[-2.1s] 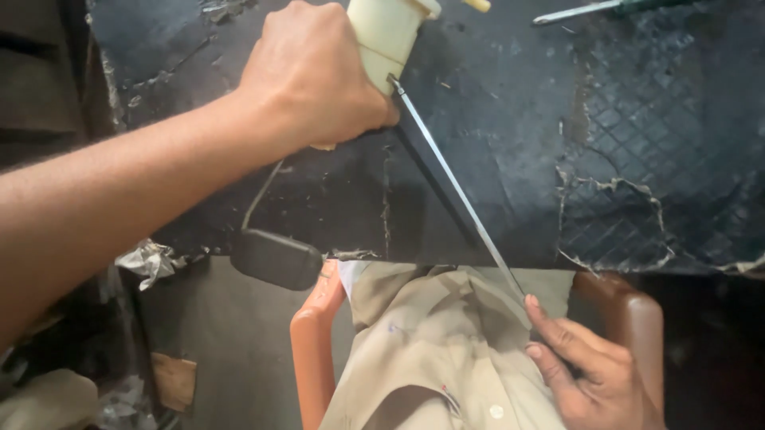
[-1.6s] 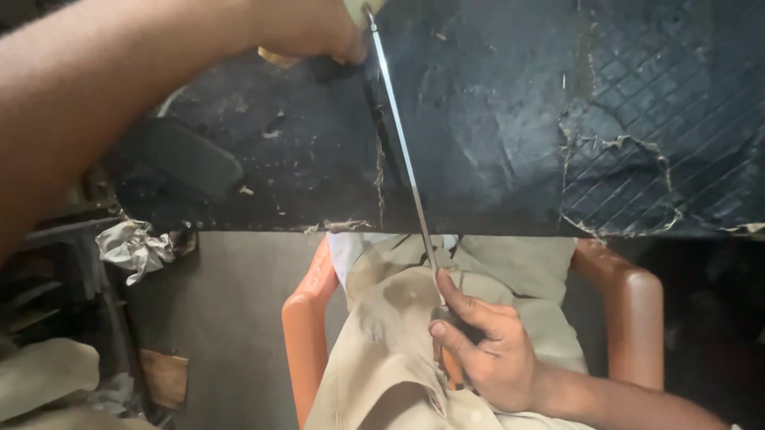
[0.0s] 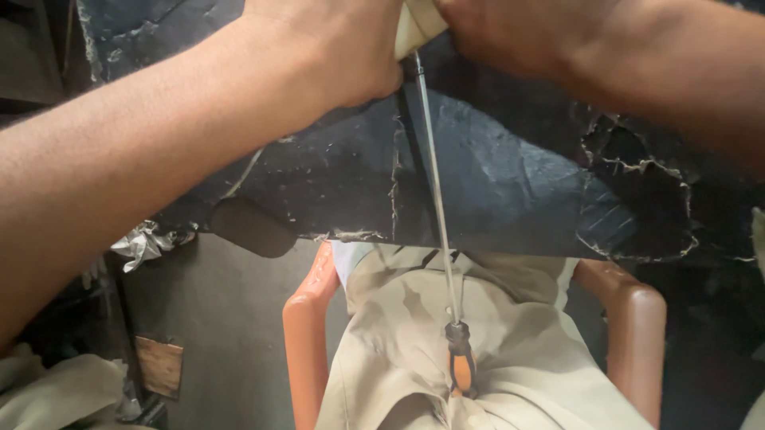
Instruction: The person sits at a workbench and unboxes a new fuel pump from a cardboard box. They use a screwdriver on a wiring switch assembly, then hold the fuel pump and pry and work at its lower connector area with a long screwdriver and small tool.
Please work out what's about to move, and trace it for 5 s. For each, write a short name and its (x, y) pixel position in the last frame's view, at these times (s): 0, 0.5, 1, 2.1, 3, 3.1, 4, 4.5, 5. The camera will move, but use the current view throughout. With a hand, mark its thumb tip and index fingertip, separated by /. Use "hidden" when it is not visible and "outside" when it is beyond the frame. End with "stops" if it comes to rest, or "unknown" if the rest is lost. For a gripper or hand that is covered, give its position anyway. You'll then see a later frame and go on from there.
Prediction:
cream plastic fuel pump assembly: (412, 24) (423, 29) (405, 28) (421, 30) (420, 40) (403, 41) (473, 32) (466, 0) (480, 3)
long screwdriver with orange and black handle: (442, 225) (442, 225) (451, 208) (522, 218) (508, 227) (490, 213) (456, 225) (449, 206) (449, 206)
left hand: (378, 75)/(370, 38) (391, 87)/(377, 45) (397, 87)/(365, 53) (410, 85)/(376, 56) (395, 95)/(369, 66) (397, 91)/(372, 83) (347, 223)/(349, 206) (299, 212)/(303, 194) (327, 221)/(327, 200)

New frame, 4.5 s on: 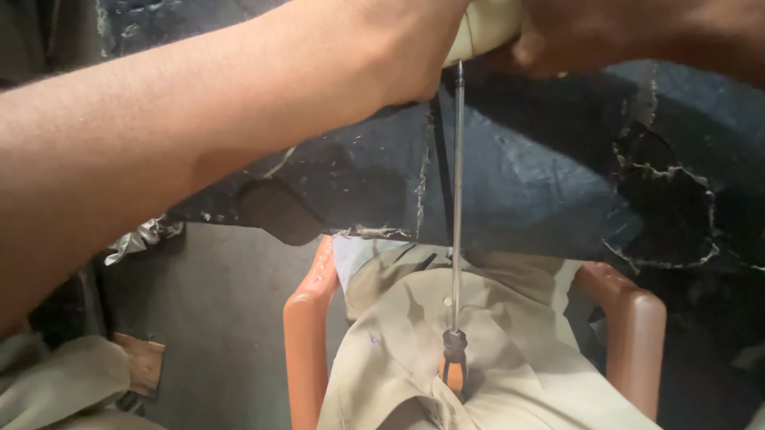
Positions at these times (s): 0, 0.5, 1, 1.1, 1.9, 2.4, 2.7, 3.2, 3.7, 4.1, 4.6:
cream plastic fuel pump assembly: (484, 26) (497, 30) (479, 33) (459, 33) (480, 23) (582, 30) (694, 22) outside (594, 50) (501, 35) (524, 47)
long screwdriver with orange and black handle: (457, 229) (457, 229) (457, 229) (457, 229) outside outside outside stops
left hand: (296, 221)/(300, 202) (324, 231)/(325, 210) (356, 182)/(356, 150) (368, 146)/(369, 111) (471, 105)/(446, 27) (635, 139)/(597, 135) (726, 173)/(706, 156) (629, 129)/(658, 26) (613, 200)/(678, 52) outside outside
right hand: (539, 68)/(543, 11) (534, 61)/(525, 23) unknown

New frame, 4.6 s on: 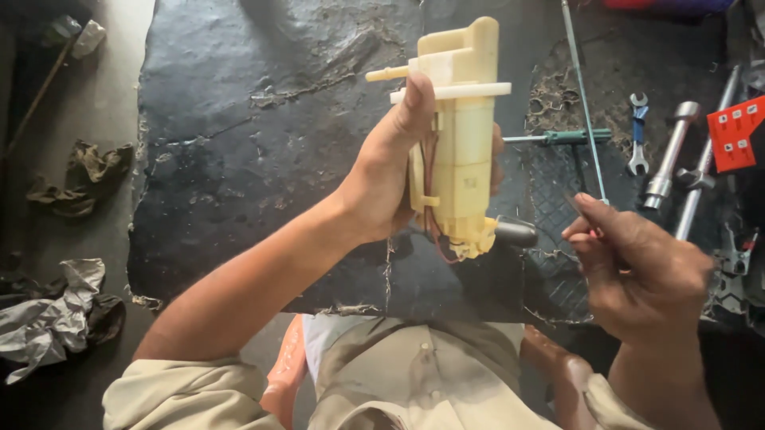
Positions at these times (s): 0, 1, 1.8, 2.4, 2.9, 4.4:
cream plastic fuel pump assembly: (460, 141) (455, 164) (473, 152) (471, 146) (444, 138) (455, 140)
small red-handled screwdriver: (594, 231) (542, 259) (564, 268) (571, 265) (507, 236) (491, 260)
left hand: (401, 80)/(487, 114) (454, 166)/(484, 141) (510, 216)/(492, 118) (510, 206)/(488, 112) (488, 151)/(461, 111) (485, 200)/(475, 129)
right hand: (580, 231)/(582, 200) (537, 296)/(539, 254) (591, 326)/(552, 274) (592, 316)/(550, 271) (532, 270)/(501, 232) (492, 278)/(496, 224)

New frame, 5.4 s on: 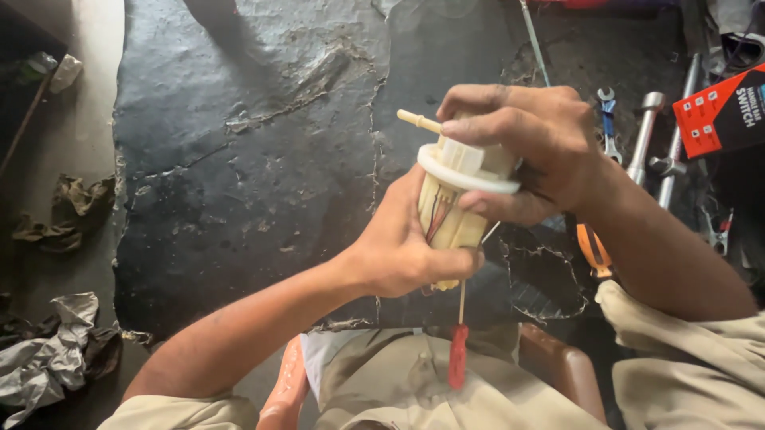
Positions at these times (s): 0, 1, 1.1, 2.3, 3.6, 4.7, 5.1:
cream plastic fuel pump assembly: (460, 191) (436, 181) (433, 178) (430, 179) (432, 165) (419, 149) (421, 152)
small red-handled screwdriver: (460, 328) (460, 315) (458, 310) (515, 246) (489, 202) (472, 193) (479, 194)
left hand: (472, 254)/(477, 171) (462, 247)/(470, 192) (460, 243)/(470, 189) (418, 209)/(451, 165) (420, 185)/(437, 146) (409, 160)/(416, 137) (414, 173)/(413, 133)
right hand: (452, 197)/(449, 125) (458, 368)/(474, 275) (449, 343)/(464, 271) (532, 266)/(529, 239) (521, 228)/(496, 191) (534, 217)/(474, 179) (525, 213)/(475, 183)

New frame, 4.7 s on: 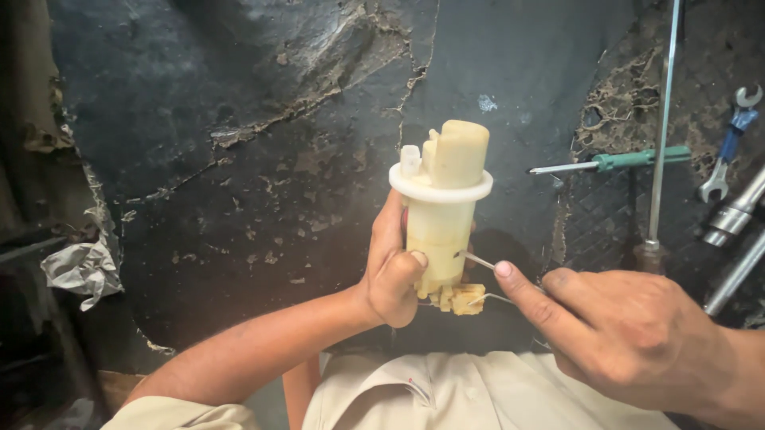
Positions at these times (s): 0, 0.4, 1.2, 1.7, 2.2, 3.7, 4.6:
small red-handled screwdriver: (502, 271) (512, 271) (490, 280) (502, 281) (511, 275) (525, 292) (550, 310)
left hand: (419, 255)/(446, 174) (425, 264)/(443, 169) (457, 267)/(438, 176) (462, 278)/(443, 182) (453, 285)/(454, 187) (462, 287)/(433, 189) (458, 275)/(423, 173)
right hand: (572, 322)/(508, 267) (564, 307)/(508, 269) (527, 315)/(493, 281) (534, 317)/(501, 280) (554, 297)/(516, 265) (552, 317)/(532, 290) (571, 340)/(560, 318)

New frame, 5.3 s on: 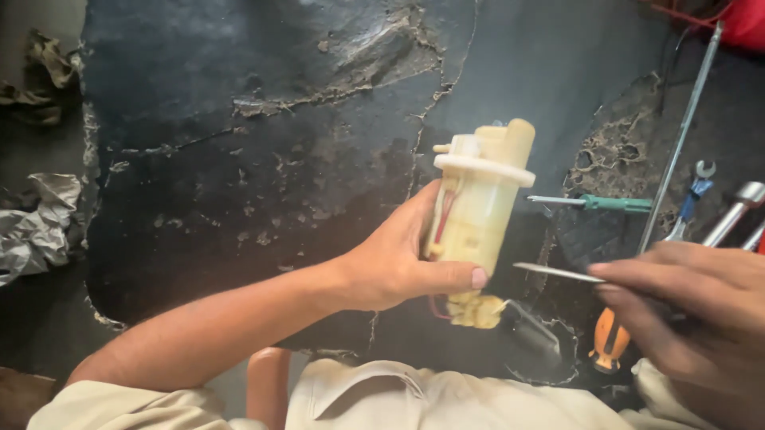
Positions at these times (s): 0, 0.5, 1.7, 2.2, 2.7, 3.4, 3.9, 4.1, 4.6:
cream plastic fuel pump assembly: (480, 215) (366, 197) (489, 213) (493, 214) (496, 214) (488, 209) (494, 210) (489, 202) (511, 192)
small red-handled screwdriver: (595, 279) (654, 355) (533, 296) (532, 305) (547, 311) (525, 301) (518, 291) (516, 292) (554, 259)
left hand: (482, 284)/(485, 198) (457, 348)/(415, 187) (496, 251)/(499, 224) (508, 268)/(502, 210) (495, 306)/(511, 187) (491, 290)/(502, 195) (479, 277)/(492, 173) (475, 263)/(489, 171) (504, 292)/(490, 158)
right hand: (590, 291)/(584, 266) (654, 360)/(661, 346) (568, 337)/(537, 302) (572, 344)/(541, 316) (586, 355)/(553, 319) (567, 349)/(527, 305) (544, 325)/(528, 293) (536, 326)/(522, 296) (567, 292)/(567, 264)

